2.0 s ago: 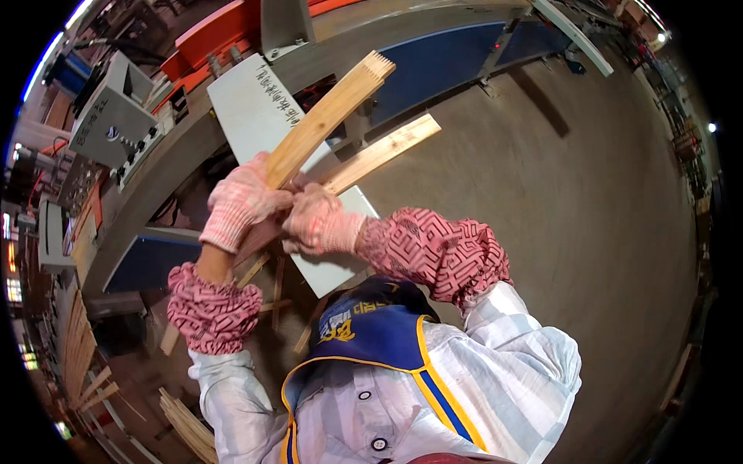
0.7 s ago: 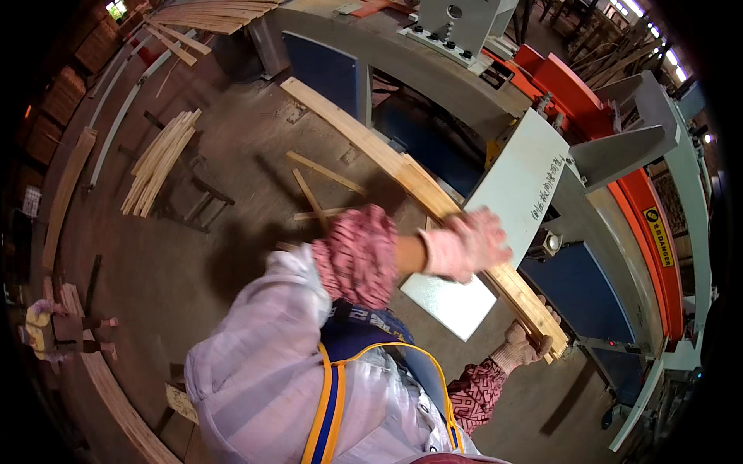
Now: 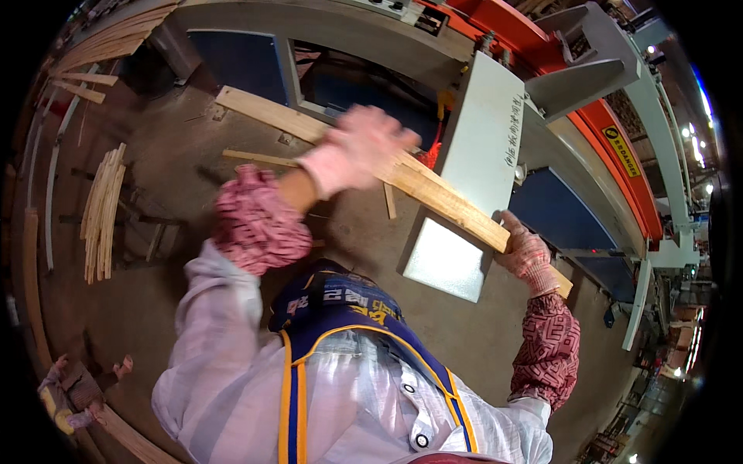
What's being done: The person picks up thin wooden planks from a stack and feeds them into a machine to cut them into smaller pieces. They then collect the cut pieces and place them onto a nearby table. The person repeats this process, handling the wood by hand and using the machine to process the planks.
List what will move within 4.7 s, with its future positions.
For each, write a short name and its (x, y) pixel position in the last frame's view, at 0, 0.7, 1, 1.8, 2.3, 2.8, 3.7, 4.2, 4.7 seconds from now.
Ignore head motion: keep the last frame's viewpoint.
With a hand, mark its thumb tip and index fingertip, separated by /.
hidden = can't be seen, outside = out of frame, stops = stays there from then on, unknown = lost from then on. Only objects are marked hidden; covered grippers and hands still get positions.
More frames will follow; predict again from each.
long finger-jointed wooden plank: (406, 174) (418, 168) (409, 170) (439, 149) (434, 148) (427, 160) (142, 286) (74, 283) (62, 253)
left hand: (372, 168)/(398, 138) (321, 121)/(331, 104) (320, 126)/(328, 111) (350, 114)/(352, 95) (341, 115)/(340, 100) (350, 169)/(347, 155) (138, 351)/(137, 355) (78, 288)/(75, 284) (68, 263)/(71, 256)
right hand: (498, 256)/(506, 216) (502, 265)/(508, 232) (498, 268)/(504, 237) (536, 220)/(532, 212) (527, 211)/(526, 207) (527, 216)/(524, 206) (138, 281)/(134, 280) (77, 288)/(73, 293) (52, 250)/(56, 238)

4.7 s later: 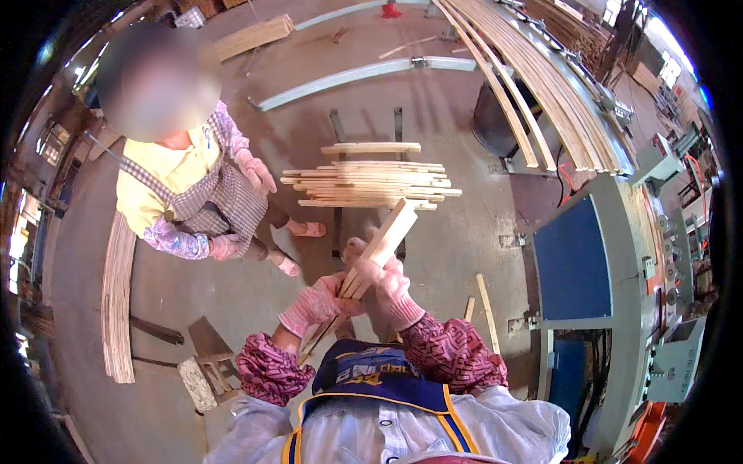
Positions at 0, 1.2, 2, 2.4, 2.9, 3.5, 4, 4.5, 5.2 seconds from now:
long finger-jointed wooden plank: (360, 276) (357, 173) (351, 177) (367, 188) (388, 212) (319, 232) (322, 243) (369, 236) (381, 237)
left hand: (359, 308)/(361, 286) (343, 211)/(353, 185) (344, 217)/(352, 196) (356, 225)/(360, 196) (354, 251)/(357, 226) (290, 268)/(274, 257) (310, 267)/(302, 252) (326, 266)/(328, 242) (330, 266)/(330, 245)
right hand: (362, 268)/(368, 236) (341, 174)/(352, 157) (332, 175)/(341, 157) (338, 190)/(364, 158) (387, 200)/(401, 185) (338, 237)/(331, 232) (316, 237)/(317, 237) (368, 238)/(371, 227) (375, 239)/(381, 230)

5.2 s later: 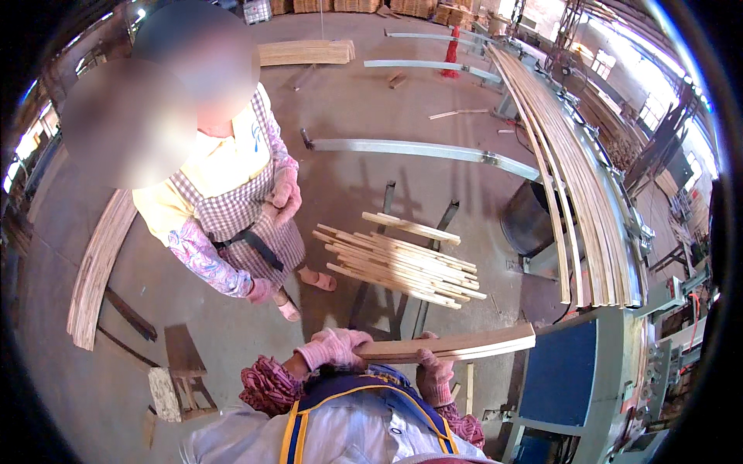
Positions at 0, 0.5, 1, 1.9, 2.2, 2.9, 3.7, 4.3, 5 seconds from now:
long finger-jointed wooden plank: (424, 349) (430, 355) (416, 363) (397, 353) (444, 353) (441, 374) (371, 390) (400, 316) (281, 313)
left hand: (366, 365)/(366, 339) (406, 359)/(422, 327) (388, 358)/(402, 343) (369, 359)/(383, 341) (407, 369)/(425, 328) (426, 379)/(441, 362) (363, 395)/(387, 393) (382, 321)/(387, 307) (283, 329)/(266, 320)
right hand: (422, 354)/(424, 340) (428, 355)/(439, 341) (426, 369)/(425, 353) (425, 355)/(422, 342) (433, 341)/(434, 335) (443, 366)/(443, 363) (366, 390)/(385, 384) (411, 321)/(416, 299) (284, 301)/(274, 290)

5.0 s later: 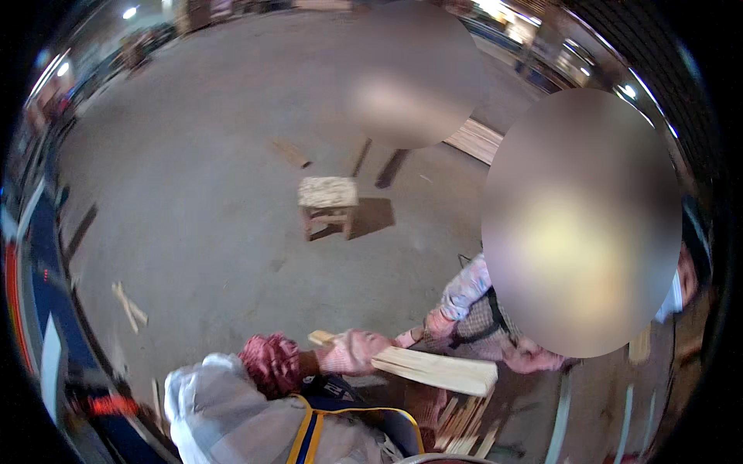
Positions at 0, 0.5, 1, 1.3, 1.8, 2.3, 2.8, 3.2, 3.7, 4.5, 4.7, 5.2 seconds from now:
long finger-jointed wooden plank: (401, 362) (400, 463) (367, 460) (384, 443) (378, 447) (342, 454) (319, 419) (296, 409) (279, 412) (229, 390) (175, 360) (109, 323)
left hand: (384, 368)/(395, 349) (385, 445)/(418, 448) (358, 444)/(383, 448) (371, 430)/(395, 428) (365, 431)/(387, 432) (333, 437)/(349, 443) (309, 403)/(325, 416) (293, 386)/(308, 409) (279, 390)/(290, 413) (257, 376)/(250, 399) (200, 353)/(192, 374) (117, 318)/(116, 335)
right hand: (412, 363)/(424, 351) outside outside outside (371, 462)/(387, 446) outside/(353, 461) (317, 435)/(321, 436) (291, 417)/(293, 424) (275, 417)/(275, 422) (193, 339)/(194, 346) (149, 310)/(155, 318) (92, 278)/(95, 283)

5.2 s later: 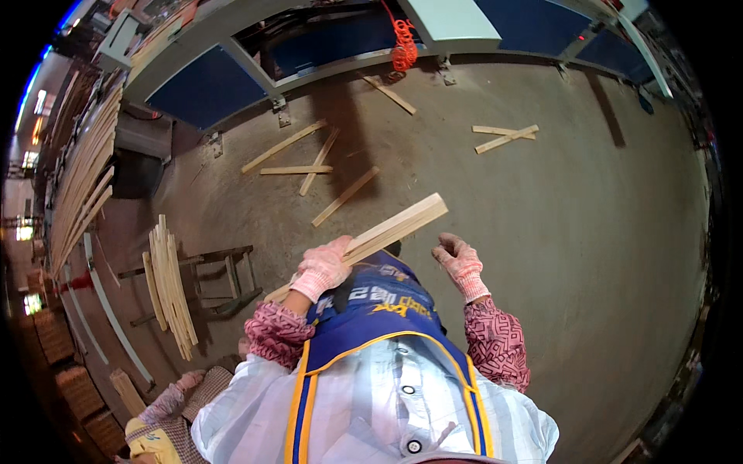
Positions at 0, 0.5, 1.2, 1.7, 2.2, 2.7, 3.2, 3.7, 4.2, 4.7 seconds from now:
long finger-jointed wooden plank: (366, 245) (372, 268) (294, 372) (307, 372) (300, 373) (295, 377) (291, 350) (333, 343) (370, 226) (419, 161)
left hand: (351, 268)/(348, 244) (373, 279)/(366, 259) (301, 384)/(289, 380) (319, 384)/(303, 370) (312, 382)/(294, 364) (306, 388)/(300, 376) (308, 368)/(302, 360) (324, 363)/(316, 350) (363, 259)/(343, 239) (411, 173)/(400, 161)
right hand: (434, 253)/(441, 241) (433, 227)/(429, 217) (303, 359)/(293, 355) (292, 345)/(289, 342) (279, 352)/(283, 340) (272, 365)/(275, 351) (310, 346)/(307, 331) (348, 359)/(355, 341) (443, 293)/(448, 285) (467, 207)/(467, 210)

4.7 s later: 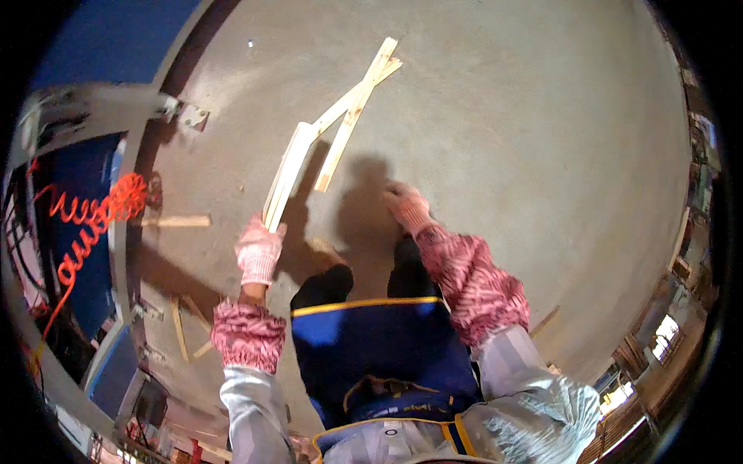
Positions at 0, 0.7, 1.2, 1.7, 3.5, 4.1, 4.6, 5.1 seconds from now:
long finger-jointed wooden plank: (279, 195) (231, 192) (229, 196) (228, 149) (307, 181) (266, 233) (275, 325) (318, 318)
short finger-jointed wooden plank: (354, 113) (330, 124) (321, 117) (349, 73) (333, 131) (348, 81) (362, 104) (337, 93)
short finger-jointed wooden plank: (347, 101) (330, 114) (313, 116) (328, 74) (353, 182) (296, 241) (301, 331) (332, 344)
left hand: (282, 228)/(259, 218) (250, 208)/(233, 212) (247, 210)/(230, 217) (249, 180)/(220, 177) (357, 204)/(306, 193) (266, 180)/(203, 189) (277, 313)/(251, 323) (269, 344)/(264, 329)
right hand: (384, 194)/(388, 189) (341, 116)/(361, 102) (344, 121)/(340, 109) (336, 106)/(329, 90) (325, 218)/(299, 196) (347, 84)/(318, 59) (360, 64)/(357, 51) (324, 49)/(316, 45)

